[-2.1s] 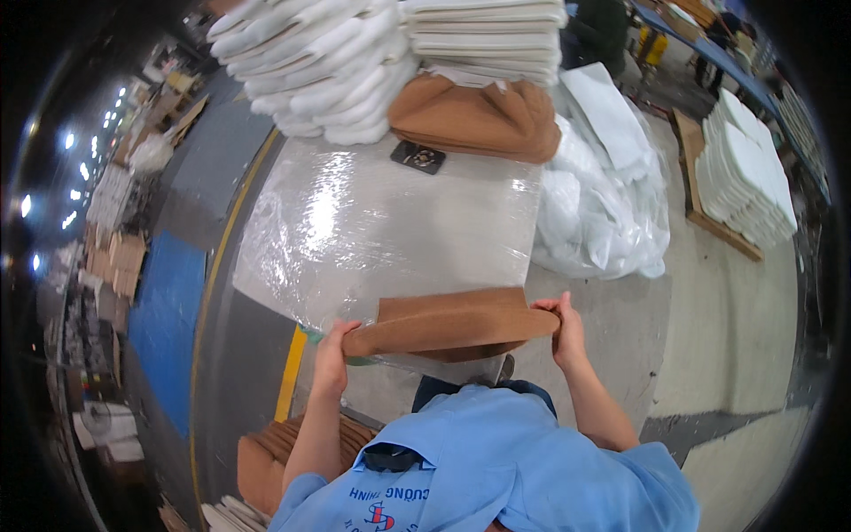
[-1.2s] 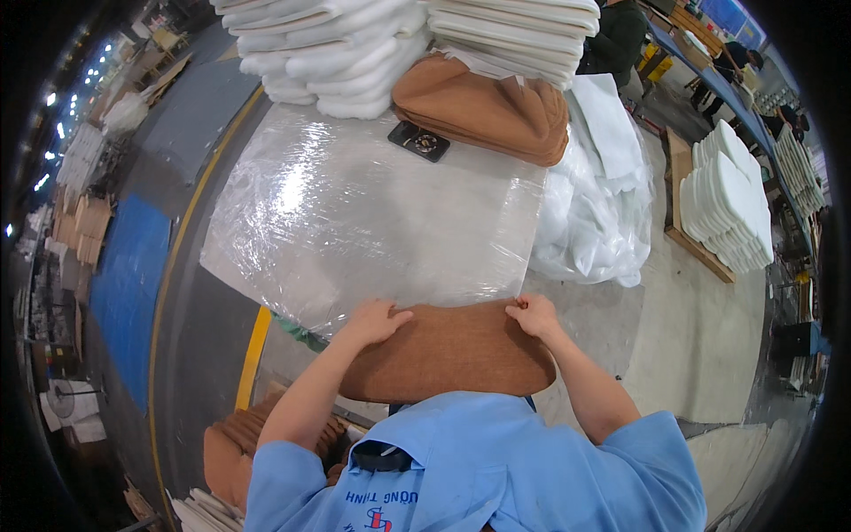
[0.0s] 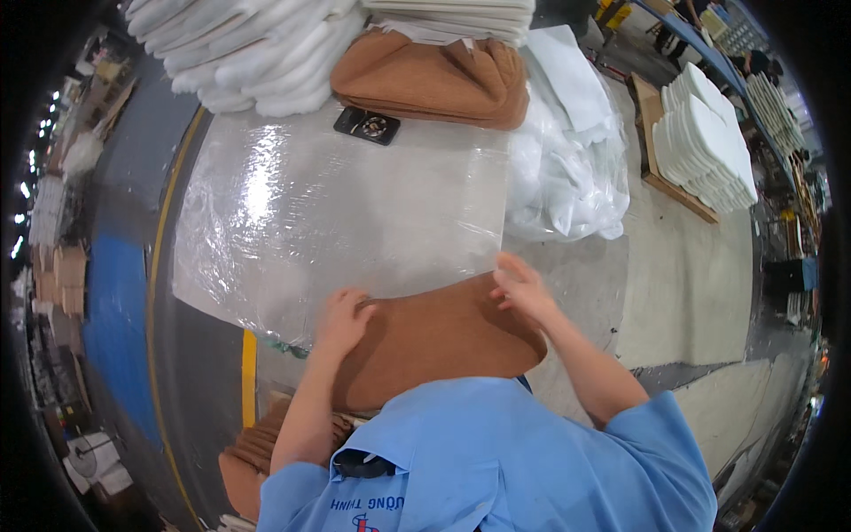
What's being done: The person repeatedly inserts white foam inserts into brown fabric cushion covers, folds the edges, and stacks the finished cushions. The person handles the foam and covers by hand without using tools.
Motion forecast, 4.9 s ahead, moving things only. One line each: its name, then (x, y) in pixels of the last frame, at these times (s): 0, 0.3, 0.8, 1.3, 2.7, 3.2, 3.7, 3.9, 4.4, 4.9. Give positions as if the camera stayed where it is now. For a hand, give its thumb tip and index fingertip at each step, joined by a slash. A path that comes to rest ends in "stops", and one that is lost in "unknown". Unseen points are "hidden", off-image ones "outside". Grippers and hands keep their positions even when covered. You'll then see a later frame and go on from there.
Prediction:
brown fabric cushion with white foam insert: (436, 340) (433, 333) (420, 320) (391, 331) (465, 313) (470, 328) (476, 338) (475, 328) (449, 335) (444, 324)
left hand: (367, 302)/(365, 298) (325, 354)/(343, 354) (278, 325)/(314, 331) (265, 311)/(284, 299) (467, 286)/(455, 281) (485, 274)/(469, 273) (488, 279)/(477, 277) (484, 279)/(478, 269) (361, 341)/(380, 340) (348, 290)/(374, 303)
right hand: (507, 272)/(499, 267) (536, 326)/(519, 326) (525, 293)/(513, 294) (425, 330)/(425, 288) (492, 320)/(492, 311) (506, 311)/(496, 299) (472, 286)/(463, 283) (513, 311)/(506, 307) (512, 346)/(515, 333) (498, 289)/(498, 294)

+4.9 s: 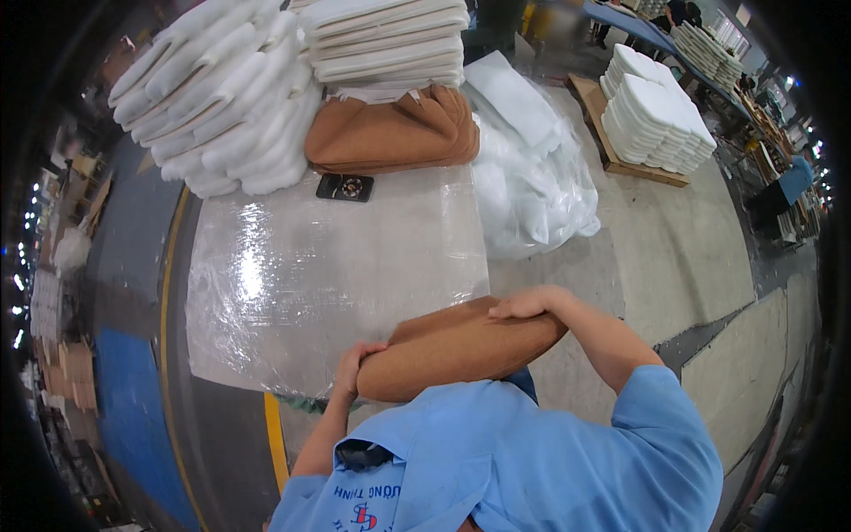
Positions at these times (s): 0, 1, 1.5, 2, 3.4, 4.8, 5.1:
brown fabric cushion with white foam insert: (455, 350) (449, 327) (452, 334) (447, 293) (436, 309) (445, 278) (442, 280)
left hand: (362, 339)/(388, 347) (334, 302)/(362, 305) (347, 326)/(358, 320) (331, 316)/(346, 298) (334, 337)/(333, 323) (395, 363)/(380, 332) (408, 367)/(383, 333)
right hand: (494, 306)/(496, 312) (570, 277)/(544, 285) (553, 288)/(538, 295) (576, 264)/(550, 258) (538, 284)/(533, 273) (497, 208)/(501, 194) (498, 202)/(501, 200)

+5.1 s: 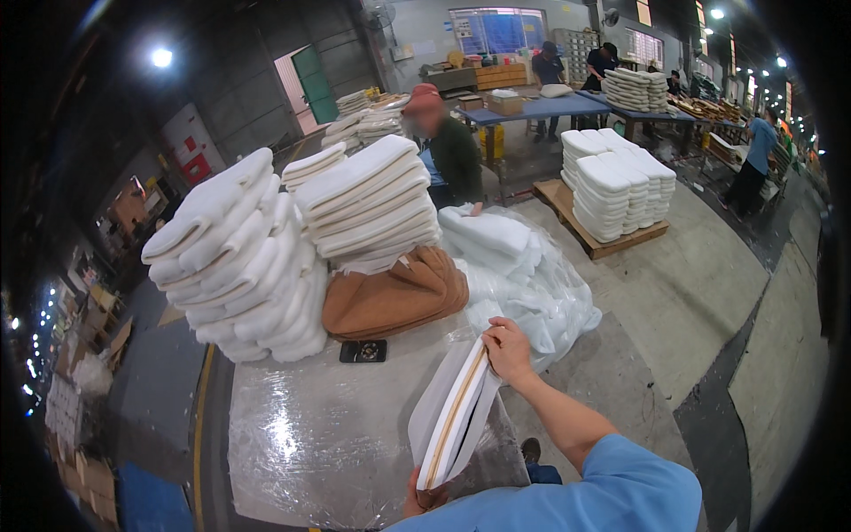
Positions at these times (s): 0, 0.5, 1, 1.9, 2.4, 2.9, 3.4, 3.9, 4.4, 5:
brown fabric cushion with white foam insert: (453, 412) (449, 408) (454, 410) (453, 428) (450, 420) (447, 406) (466, 405) (473, 409) (463, 407) (463, 409)
left hand: (443, 490)/(414, 467) (446, 488)/(415, 464) (454, 497)/(436, 465) (359, 498)/(360, 496) (325, 527)/(325, 527) (421, 463)/(430, 454) (459, 388)/(443, 364) (463, 335)/(464, 315) (454, 334)/(453, 313) (453, 335)/(450, 313)
right hand: (482, 337)/(484, 335) (480, 349)/(477, 349) (446, 403)/(442, 402) (446, 414)/(440, 401) (441, 419)/(433, 407) (463, 354)/(481, 328) (477, 332)/(480, 331) (480, 330)/(477, 320) (464, 320)/(462, 318) (462, 324)/(461, 320)

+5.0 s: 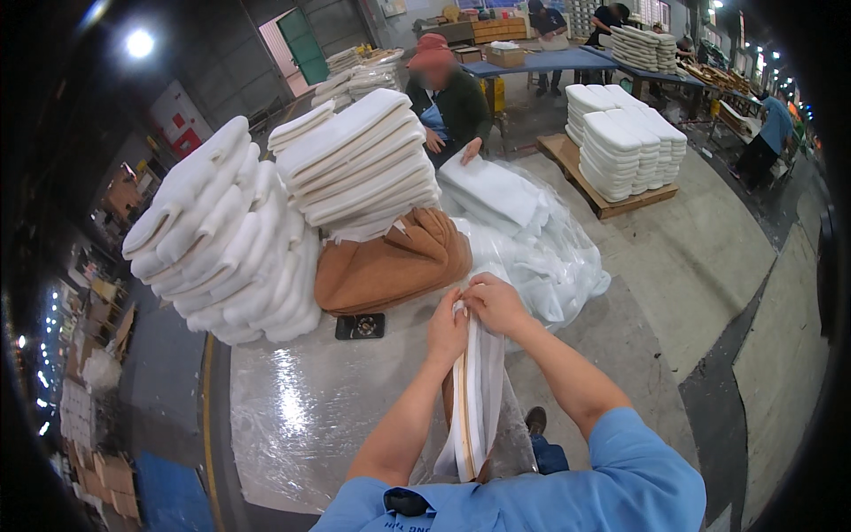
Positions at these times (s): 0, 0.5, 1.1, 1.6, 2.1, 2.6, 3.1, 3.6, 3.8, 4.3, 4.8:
brown fabric cushion with white foam insert: (469, 394) (473, 395) (469, 397) (486, 390) (463, 394) (469, 388) (473, 387) (476, 397) (474, 389) (465, 392) (430, 380)
left hand: (458, 311)/(454, 286) (461, 309)/(452, 287) (375, 362)/(373, 363) (324, 524)/(325, 524) (342, 512)/(323, 512) (413, 340)/(410, 319) (476, 295)/(479, 289) (461, 306)/(463, 308) (457, 304)/(459, 306) (424, 315)/(424, 310) (396, 482)/(399, 472)
right hand: (468, 300)/(467, 295) (463, 290)/(461, 294) (456, 318)/(456, 300) (457, 305)/(455, 289) (458, 317)/(463, 283) (485, 317)/(483, 303) (482, 303)/(486, 310) (467, 329)/(475, 329) (469, 309)/(472, 314) (452, 294)/(451, 298) (459, 277)/(468, 288)

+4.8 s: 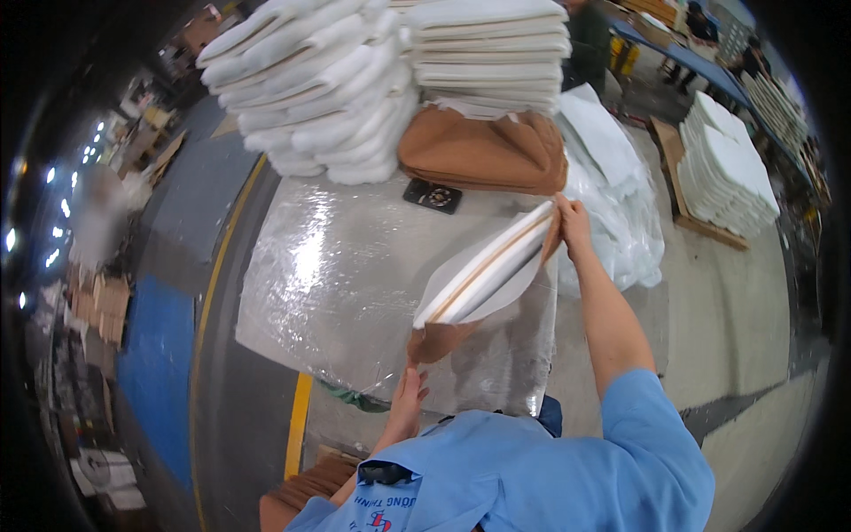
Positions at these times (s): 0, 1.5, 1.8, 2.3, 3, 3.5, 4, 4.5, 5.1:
brown fabric cushion with white foam insert: (484, 277) (493, 311) (501, 301) (502, 304) (484, 299) (483, 302) (464, 301) (477, 323) (499, 328)
left hand: (408, 367)/(412, 357) (470, 180)/(476, 188) (476, 185)/(482, 192) (475, 202)/(476, 200) (454, 188)/(450, 200) (501, 158)/(509, 180) (454, 192)/(456, 196) (391, 257)/(407, 258) (396, 267)/(417, 287)
right hand: (559, 192)/(559, 207) (534, 389)/(527, 385) (523, 359)/(520, 364) (495, 214)/(493, 197) (461, 206)/(454, 202) (457, 215)/(453, 216) (498, 229)/(490, 222) (572, 337)/(554, 345) (615, 294)/(590, 300)

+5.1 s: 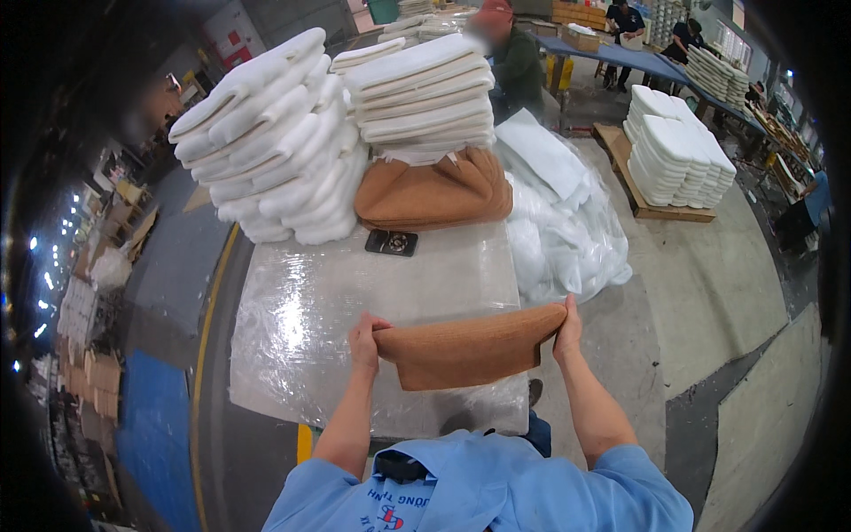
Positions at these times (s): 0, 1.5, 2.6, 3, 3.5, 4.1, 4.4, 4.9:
brown fabric cushion with white foam insert: (468, 348) (475, 399) (468, 376) (470, 384) (496, 307) (502, 334) (501, 367) (512, 381)
left hand: (365, 310)/(387, 326) (415, 401)/(413, 392) (366, 369)/(382, 378) (371, 367)/(384, 373) (439, 316)/(443, 317) (515, 295)/(517, 317) (512, 342)/(506, 355) (513, 341)/(500, 346)
right hand: (574, 293)/(551, 305) (539, 363)/(539, 360) (546, 318)/(535, 325) (496, 414)/(503, 382) (524, 332)/(530, 311) (544, 326)/(537, 318) (535, 363)/(533, 356) (549, 362)/(539, 357)

